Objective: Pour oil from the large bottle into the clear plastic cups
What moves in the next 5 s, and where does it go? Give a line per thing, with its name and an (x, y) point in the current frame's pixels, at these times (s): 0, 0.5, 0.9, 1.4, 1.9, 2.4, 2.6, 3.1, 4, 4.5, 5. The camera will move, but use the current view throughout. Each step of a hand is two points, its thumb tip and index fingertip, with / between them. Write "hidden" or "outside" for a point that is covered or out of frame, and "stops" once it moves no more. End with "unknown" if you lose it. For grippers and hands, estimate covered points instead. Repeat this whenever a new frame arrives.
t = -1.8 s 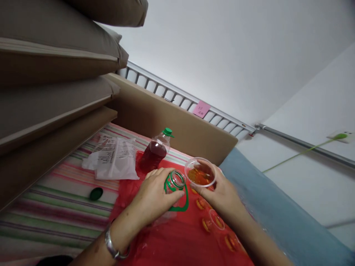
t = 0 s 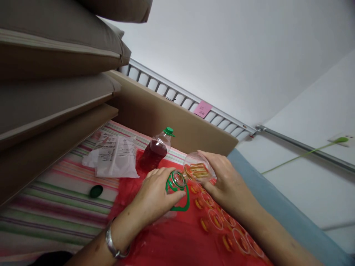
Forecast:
open clear jug with green handle: (169, 199) (170, 199) (171, 195) (172, 188) (173, 194) (173, 194) (171, 192) stops
clear plastic cup: (199, 168) (193, 170) (199, 172) (174, 167) stops
clear plastic cup: hidden hidden hidden (214, 219) (214, 219) (214, 219) (215, 219) (217, 184) (199, 166) (198, 165) (196, 164)
left hand: (182, 191)/(179, 173) (182, 190)/(179, 172) (177, 186)/(177, 172) (174, 184)/(172, 168) (179, 179)/(171, 167) (180, 180)/(173, 167) (179, 181)/(173, 166) (177, 184)/(177, 169) stops
right hand: (202, 173)/(196, 153) (202, 171)/(188, 153) (193, 170)/(198, 165) (171, 164)/(177, 162) (200, 227)/(199, 224) (208, 216)/(215, 217) (209, 215)/(216, 218) (211, 184)/(216, 173) (193, 173)/(196, 154) (197, 172)/(195, 151) (198, 170)/(194, 149)

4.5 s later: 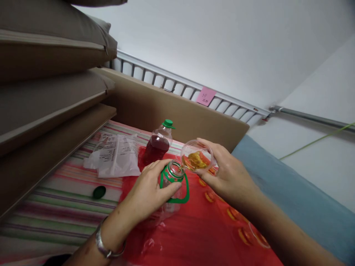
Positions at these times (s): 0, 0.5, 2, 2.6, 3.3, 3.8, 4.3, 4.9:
clear plastic cup: (180, 161) (180, 161) (180, 161) (189, 190) (197, 197) (197, 197) hidden hidden
clear plastic cup: (198, 157) (196, 156) (188, 151) (190, 188) (190, 198) stops
clear plastic cup: (217, 192) (217, 192) (217, 192) (217, 192) (217, 192) (216, 191) (215, 168) (199, 154)
left hand: (179, 182)/(178, 163) (179, 181)/(178, 164) (175, 179)/(173, 161) (179, 177)/(174, 161) (180, 177)/(171, 160) (177, 176)/(170, 160) (175, 179)/(173, 162) (177, 179)/(176, 162)
right hand: (198, 165)/(194, 141) (199, 162)/(192, 139) (184, 150)/(190, 148) (183, 188)/(189, 181) (216, 200)/(223, 200) (211, 187)/(219, 189) (207, 167)/(213, 157) (191, 162)/(198, 143)

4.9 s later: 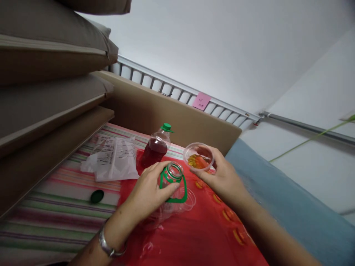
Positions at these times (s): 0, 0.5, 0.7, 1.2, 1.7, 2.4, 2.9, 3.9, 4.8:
clear plastic cup: (199, 158) (195, 158) (194, 158) (193, 157) (187, 158) (213, 170) (194, 194) (188, 199) (188, 199)
clear plastic cup: hidden hidden hidden hidden hidden hidden (211, 183) (204, 180) (201, 161)
right hand: (190, 166)/(196, 147) (190, 165)/(192, 147) (193, 165)/(192, 146) (198, 164)/(191, 142) (196, 162)/(185, 142) (202, 172)/(217, 154) (187, 195)/(199, 185) (200, 176)/(206, 178) (193, 169)/(198, 151)

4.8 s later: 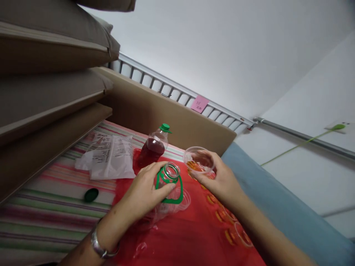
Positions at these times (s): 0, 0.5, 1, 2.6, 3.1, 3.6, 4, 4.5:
clear plastic cup: (199, 162) (190, 162) (192, 158) (187, 198) stops
clear plastic cup: (198, 170) (198, 170) (198, 170) (198, 170) (198, 170) (201, 167) (212, 153) hidden
left hand: (172, 182)/(172, 166) (174, 181)/(173, 164) (174, 182)/(173, 165) (174, 180)/(171, 164) (170, 182)/(166, 166) (160, 181)/(159, 163) (173, 180)/(172, 163) (173, 180)/(172, 164)
right hand: (190, 170)/(196, 152) (187, 170)/(187, 151) (194, 165)/(189, 146) (183, 203)/(192, 191) unknown

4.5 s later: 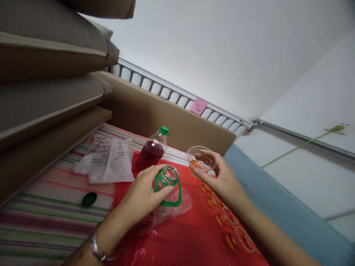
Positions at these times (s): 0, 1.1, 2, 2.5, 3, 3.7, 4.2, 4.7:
clear plastic cup: hidden (171, 163) (174, 165) (194, 194) (184, 198) (175, 161) stops
left hand: (170, 184)/(170, 167) (171, 185)/(170, 168) (170, 185)/(169, 168) (172, 183)/(168, 166) (173, 182)/(167, 167) (160, 185)/(157, 167) unknown
right hand: (194, 168)/(199, 153) (189, 169)/(186, 149) (189, 167)/(183, 150) (186, 198)/(191, 190) (173, 209)/(181, 200) (167, 167)/(173, 165) (243, 254)/(247, 253) (236, 235)/(244, 241)

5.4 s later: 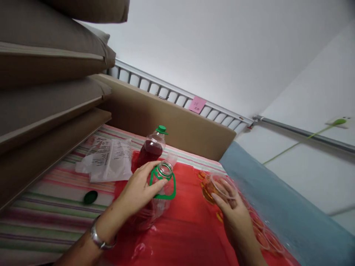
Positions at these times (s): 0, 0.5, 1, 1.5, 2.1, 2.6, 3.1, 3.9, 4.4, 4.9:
clear plastic cup: (219, 189) (187, 161) (183, 158) (183, 156) (177, 156) (171, 160) (177, 190) stops
clear plastic cup: hidden hidden hidden hidden hidden hidden (226, 203) (229, 210) (220, 196) (200, 166)
right hand: (214, 191)/(219, 180) (182, 169)/(187, 151) (183, 165)/(182, 147) (188, 162)/(184, 143) (186, 160)/(178, 140) (184, 160)/(169, 147) (173, 189)/(176, 183) (221, 208)/(231, 214) unknown

